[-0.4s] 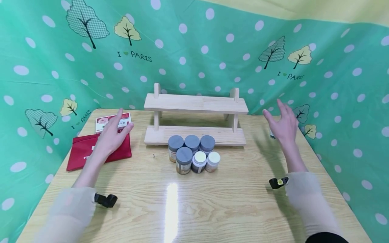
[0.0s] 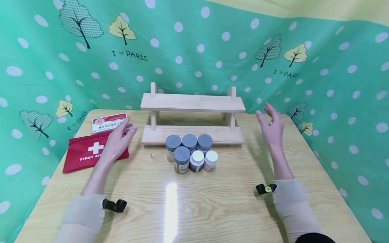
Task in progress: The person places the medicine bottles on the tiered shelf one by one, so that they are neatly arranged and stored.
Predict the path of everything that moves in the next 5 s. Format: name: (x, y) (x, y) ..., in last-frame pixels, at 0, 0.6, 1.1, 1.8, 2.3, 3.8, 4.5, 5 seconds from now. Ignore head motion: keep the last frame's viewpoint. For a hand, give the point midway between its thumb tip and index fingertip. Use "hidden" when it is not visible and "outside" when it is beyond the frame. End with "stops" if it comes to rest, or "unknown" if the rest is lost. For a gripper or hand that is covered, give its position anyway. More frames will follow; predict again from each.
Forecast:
white medicine bottle with orange label: (210, 161) (210, 161) (210, 161) (210, 161) (210, 161) (211, 160) (216, 155) (223, 144)
left hand: (129, 120) (138, 126) (139, 129) (141, 134) stops
right hand: (262, 107) (243, 119) (226, 129) (217, 144) (215, 150) (210, 159) (217, 152) (223, 140)

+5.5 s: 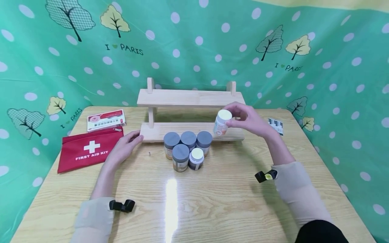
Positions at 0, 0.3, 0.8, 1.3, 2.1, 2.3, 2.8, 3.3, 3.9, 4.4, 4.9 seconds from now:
white medicine bottle with orange label: (222, 123) (214, 110) (200, 95) (186, 83) (172, 80) (170, 81) (168, 86) stops
right hand: (222, 118) (215, 104) (199, 88) (185, 75) (168, 72) (167, 74) (165, 78) (164, 78) (165, 78) (178, 76) (200, 91)

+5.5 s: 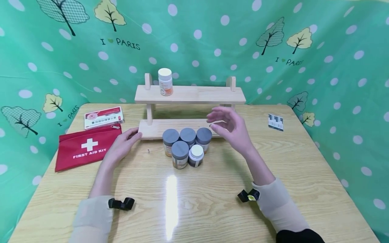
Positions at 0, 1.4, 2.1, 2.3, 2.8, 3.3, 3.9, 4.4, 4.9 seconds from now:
white-capped bottle with dark blue label: (196, 156) (196, 156) (196, 156) (196, 155) (196, 156) (196, 160) (196, 161) (197, 162) (204, 153)
right hand: (211, 118) (201, 151) (196, 153) (195, 154) (195, 154) (193, 158) (193, 160) (195, 160) (204, 149)

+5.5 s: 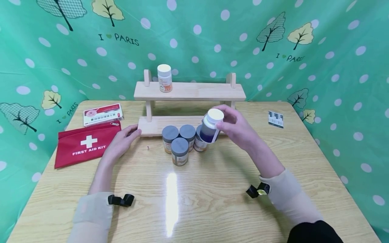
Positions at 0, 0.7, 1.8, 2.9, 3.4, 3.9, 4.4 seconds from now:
white-capped bottle with dark blue label: (211, 126) (205, 89) (191, 73) (192, 78) stops
right hand: (211, 119) (203, 77) (187, 63) (189, 70) (189, 69) (195, 65) (212, 77)

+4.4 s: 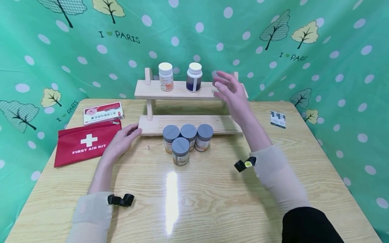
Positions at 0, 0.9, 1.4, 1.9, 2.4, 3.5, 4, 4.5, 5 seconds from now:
right hand: (214, 76) (210, 113) (201, 123) (194, 137) (186, 145) (179, 152) stops

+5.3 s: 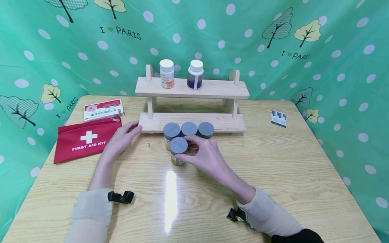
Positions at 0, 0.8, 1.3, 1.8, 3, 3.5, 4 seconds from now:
gray-lidded medicine jar: (178, 151) (178, 152) (179, 150) (189, 138) (220, 94) (226, 82) (227, 75)
right hand: (177, 149) (176, 149) (178, 146) (190, 132) (221, 84) (228, 70) (228, 62)

